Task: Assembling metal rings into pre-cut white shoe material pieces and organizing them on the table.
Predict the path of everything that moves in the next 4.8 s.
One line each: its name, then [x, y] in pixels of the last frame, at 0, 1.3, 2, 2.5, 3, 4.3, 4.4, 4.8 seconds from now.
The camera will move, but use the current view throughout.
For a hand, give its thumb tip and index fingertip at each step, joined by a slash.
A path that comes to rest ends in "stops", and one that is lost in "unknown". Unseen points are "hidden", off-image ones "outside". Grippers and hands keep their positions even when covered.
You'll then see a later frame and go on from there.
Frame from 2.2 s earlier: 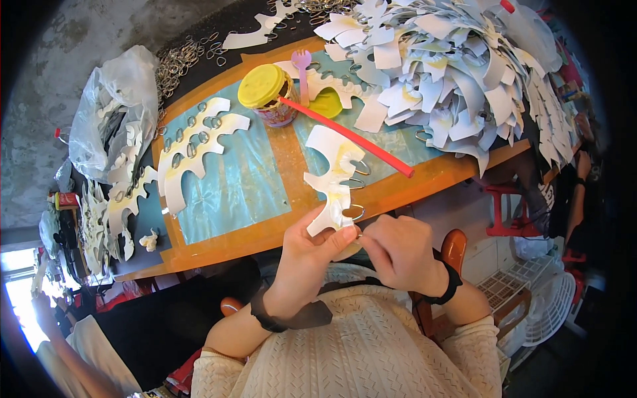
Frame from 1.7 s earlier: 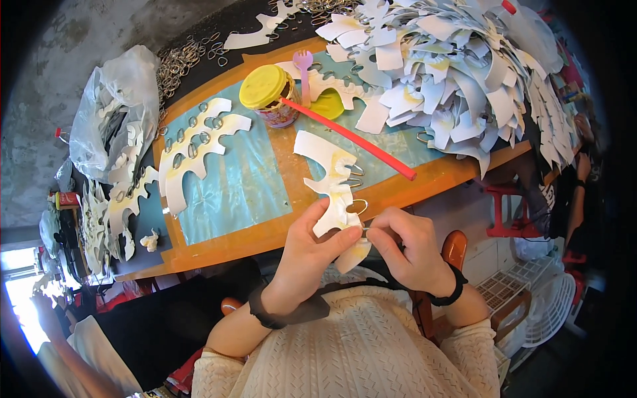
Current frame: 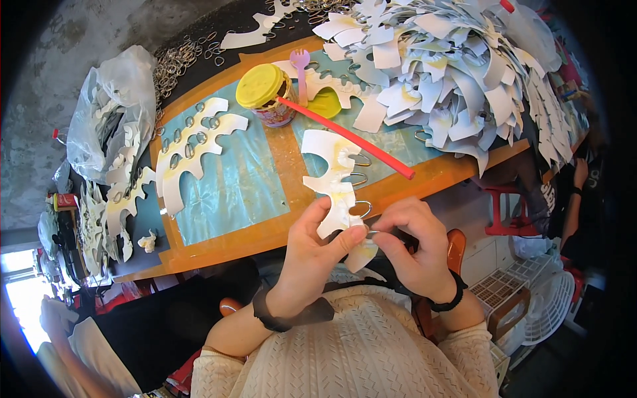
white notched shoe piece with metal rings: [340, 195] [336, 199] [340, 202] [333, 213] [322, 220] hidden hidden hidden
left hand: [363, 226]/[351, 199] [359, 235]/[359, 238] [366, 248]/[368, 237] [351, 247]/[359, 236] [348, 249]/[347, 245] [317, 267]/[330, 247] [309, 262]/[321, 242] [188, 193]/[195, 178]
right hand: [377, 237]/[384, 227] [374, 222]/[378, 232] [373, 226]/[379, 231] [369, 245]/[379, 249] [363, 254]/[374, 256] [527, 42]/[525, 55] [548, 61]/[541, 64] [470, 221]/[467, 219]

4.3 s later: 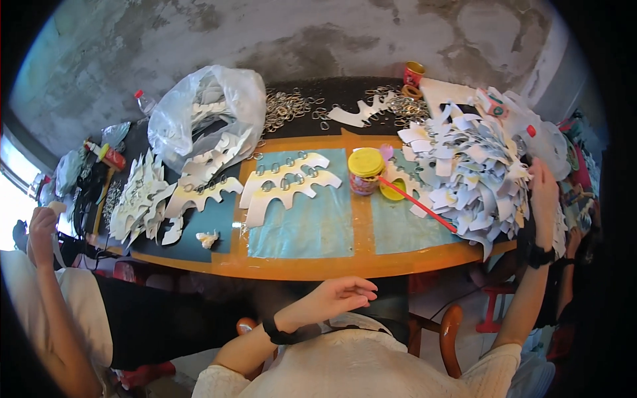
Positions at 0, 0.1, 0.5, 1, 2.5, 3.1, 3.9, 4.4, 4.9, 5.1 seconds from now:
white notched shoe piece with metal rings: [279, 171] [279, 171] [279, 171] [282, 169] [371, 248] [377, 243] [371, 238] [380, 240] [375, 240] [368, 238]
left hand: [363, 300]/[374, 289] [360, 294]/[370, 283] [285, 214]/[291, 206] [256, 182]/[247, 185] [373, 235]/[376, 218] [369, 214]/[373, 215] [365, 217]/[366, 204] [375, 221]/[369, 191] [371, 223]/[370, 193] [362, 217]/[356, 193]
right hand: [537, 163]/[534, 173] [548, 176]/[544, 178] [475, 279]/[473, 278] [316, 160]/[315, 146] [410, 225]/[399, 209] [397, 222]/[390, 225] [397, 211]/[387, 213] [389, 214]/[388, 219] [383, 216]/[378, 216] [384, 218]/[370, 217]

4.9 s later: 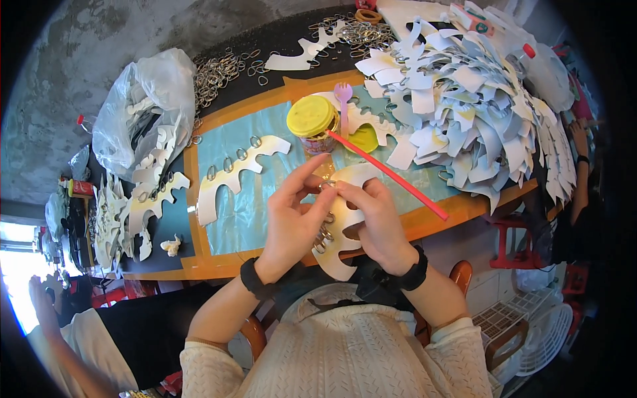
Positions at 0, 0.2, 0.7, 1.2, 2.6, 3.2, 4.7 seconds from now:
white notched shoe piece with metal rings: [340, 216] [331, 214] [341, 223] [345, 224] [350, 231] [358, 233] [360, 236]
left hand: [332, 193]/[323, 155] [318, 189]/[307, 157] [330, 203]/[328, 170] [337, 208]/[343, 176] [353, 217]/[349, 181] [355, 224]/[360, 177] [361, 222]/[360, 184]
right hand: [345, 182]/[341, 182] [346, 186]/[332, 184] [354, 211]/[358, 187] [353, 203]/[365, 174] [364, 216]/[369, 210] [376, 221]/[383, 210] [374, 227]/[376, 184]

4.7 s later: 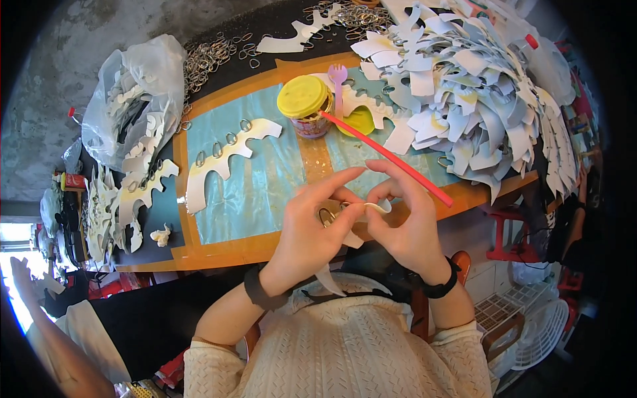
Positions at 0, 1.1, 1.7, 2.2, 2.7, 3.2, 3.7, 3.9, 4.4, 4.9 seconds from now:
white notched shoe piece with metal rings: [354, 224] [352, 227] [353, 224] [351, 225] [352, 225] [353, 223] [354, 232] [355, 233] [357, 242] [370, 241]
left hand: [355, 210]/[355, 169] [356, 215]/[354, 210] [352, 205]/[343, 186] [351, 211]/[350, 179] [349, 206]/[335, 163] [348, 206]/[336, 169] [358, 205]/[356, 202] [361, 202]/[358, 203] [365, 207]/[366, 210] [379, 208]/[375, 211]
right hand: [370, 215]/[371, 169] [368, 217]/[364, 195] [371, 216]/[369, 192] [367, 212]/[359, 194] [362, 216]/[365, 200] [364, 210]/[372, 203] [369, 217]/[374, 203] [372, 218]/[380, 192] [378, 225]/[382, 214] [387, 216]/[404, 181]

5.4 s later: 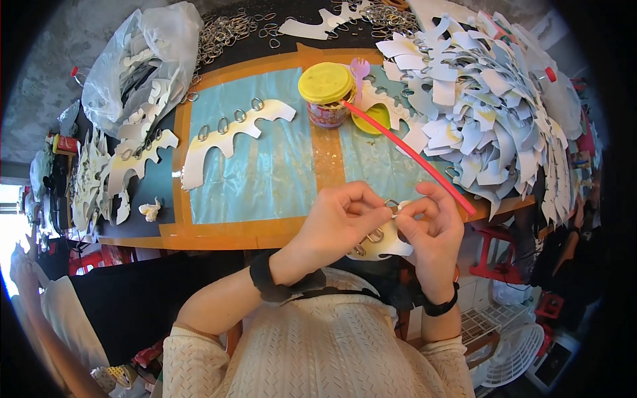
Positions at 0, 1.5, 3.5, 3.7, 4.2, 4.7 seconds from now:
white notched shoe piece with metal rings: [384, 239] [371, 233] [354, 175] [350, 172] [348, 169] [349, 165]
left hand: [390, 214]/[383, 213] [378, 212]/[373, 180] [308, 184]/[308, 177] [308, 182]/[307, 178] [307, 185]/[308, 177] [308, 179]/[305, 176]
right hand: [400, 217]/[414, 185] [387, 255]/[379, 234] [344, 154]/[330, 123] [316, 181]/[301, 154] [321, 183]/[298, 153] [325, 179]/[309, 149]

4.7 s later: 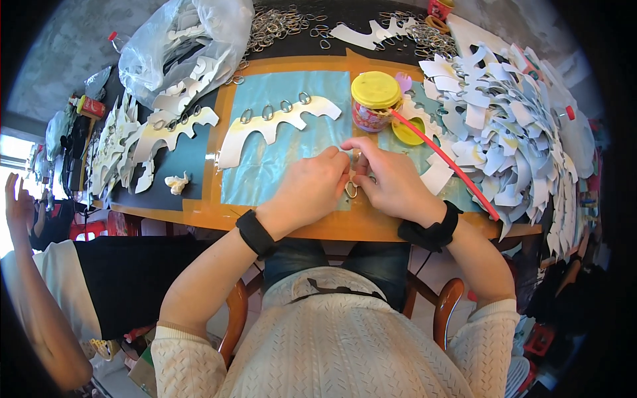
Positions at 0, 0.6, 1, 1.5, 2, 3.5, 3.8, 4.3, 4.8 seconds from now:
left hand: [343, 177]/[341, 173] [342, 169]/[338, 165] [339, 167]/[336, 163] [329, 207]/[350, 177] [336, 170]/[338, 165] [347, 173]/[353, 168] [333, 185]/[351, 170] [315, 194]/[338, 176] [318, 193]/[345, 171]
right hand: [359, 179]/[349, 148] [364, 171]/[359, 170] [362, 177]/[355, 175] [371, 183]/[358, 174] [376, 188]/[358, 170] [374, 186]/[361, 170] [375, 186]/[362, 172] [377, 180]/[361, 171] [381, 182]/[368, 172]

